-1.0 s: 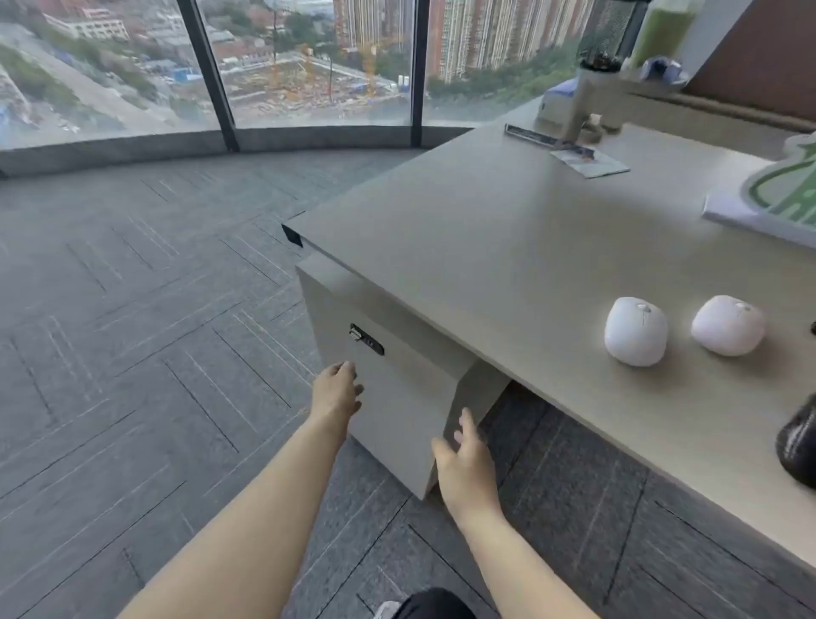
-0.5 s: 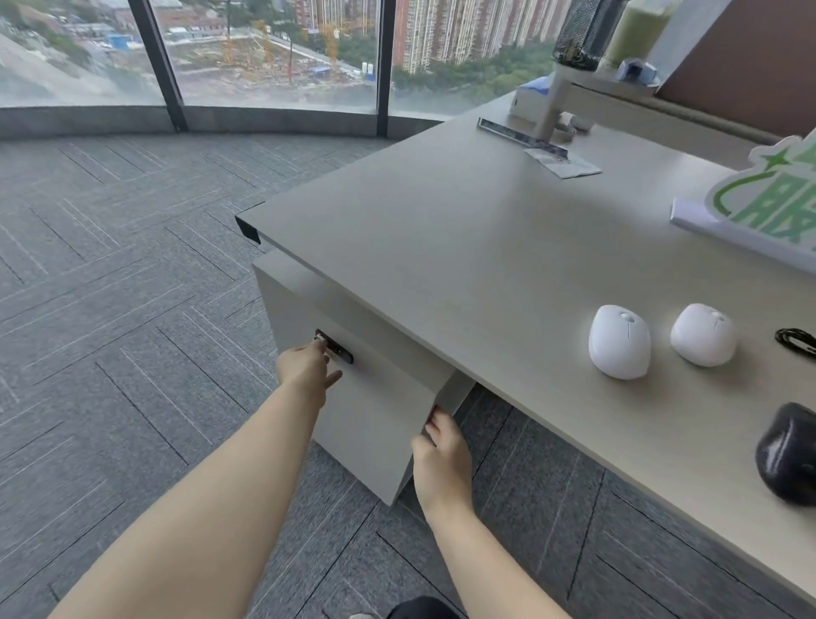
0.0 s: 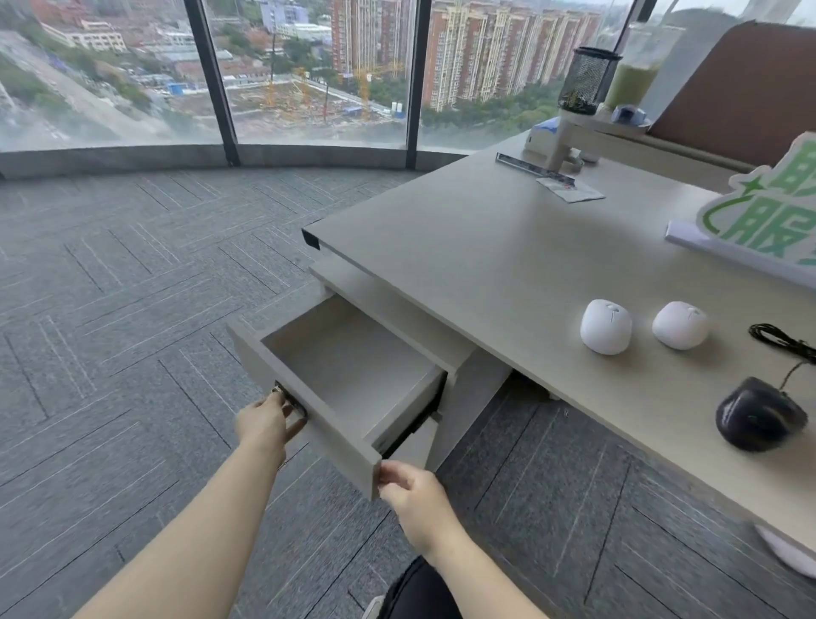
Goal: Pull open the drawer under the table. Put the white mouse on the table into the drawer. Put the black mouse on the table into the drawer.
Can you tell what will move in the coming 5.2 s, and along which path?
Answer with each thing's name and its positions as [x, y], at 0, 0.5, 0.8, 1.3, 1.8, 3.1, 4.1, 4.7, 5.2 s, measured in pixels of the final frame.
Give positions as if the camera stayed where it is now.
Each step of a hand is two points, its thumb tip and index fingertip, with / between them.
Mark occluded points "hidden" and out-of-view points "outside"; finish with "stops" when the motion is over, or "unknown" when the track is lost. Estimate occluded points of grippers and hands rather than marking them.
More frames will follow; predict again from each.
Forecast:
beige wooden drawer: [338, 383] [288, 435] [299, 426] stops
white wireless mouse: [606, 327] [606, 327] [606, 327] [608, 326] [584, 313] [310, 370] [317, 380] stops
white wireless mouse: [681, 325] [681, 325] [681, 325] [687, 325] hidden [385, 371] [384, 392] stops
black wired mouse: [759, 415] [759, 415] [759, 415] [759, 415] [759, 415] hidden [807, 418] [722, 286] [265, 358]
black wired mouse: hidden hidden hidden outside outside hidden outside outside [360, 347]
left hand: [285, 396]/[288, 396] [168, 479]/[181, 477] [174, 448]/[167, 426] [614, 338]/[602, 299] [606, 325]/[592, 290] [310, 368]/[303, 355] outside/[790, 386] [687, 295]/[660, 234] [288, 358]/[255, 319]
right hand: [381, 495]/[367, 475] outside/[244, 608] [342, 551]/[323, 524] [701, 334]/[703, 296] [672, 325]/[665, 314] [374, 377]/[370, 356] outside outside [354, 358]/[357, 318]

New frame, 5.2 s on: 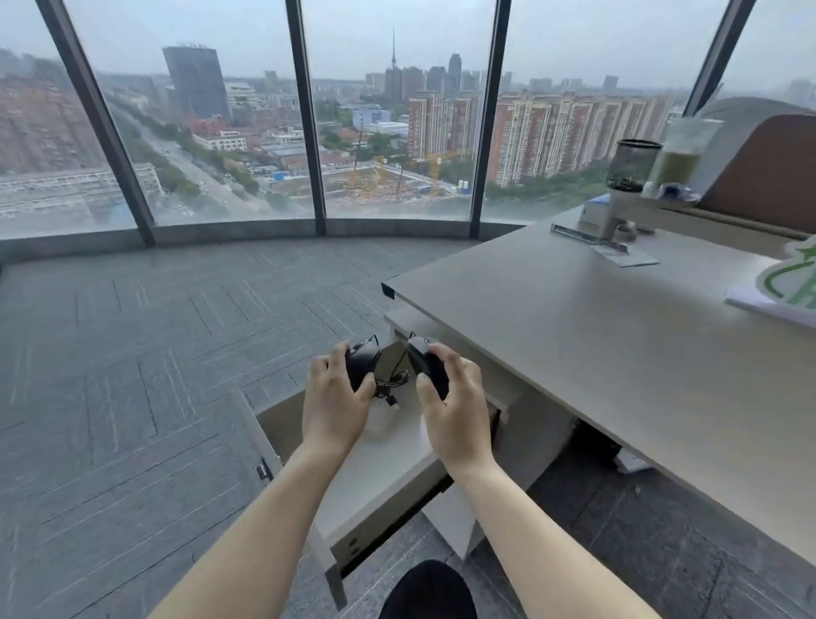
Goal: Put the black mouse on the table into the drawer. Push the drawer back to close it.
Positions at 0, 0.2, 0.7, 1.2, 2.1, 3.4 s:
beige wooden drawer: [372, 457] [372, 457] [372, 457] [372, 457] [380, 436] [446, 389]
black wired mouse: [361, 364] [332, 394] [320, 442] [326, 456] [326, 456] hidden
black wired mouse: [427, 366] [393, 408] [379, 451] [386, 450] [401, 450] hidden
left hand: [370, 375]/[347, 344] [343, 407]/[321, 382] [339, 463]/[317, 439] [328, 418]/[318, 405] [314, 469]/[332, 455] [433, 384]/[447, 387]
right hand: [422, 375]/[426, 344] [390, 414]/[391, 392] [380, 472]/[378, 447] [361, 454]/[358, 454] [361, 533]/[400, 483] [492, 420]/[505, 428]

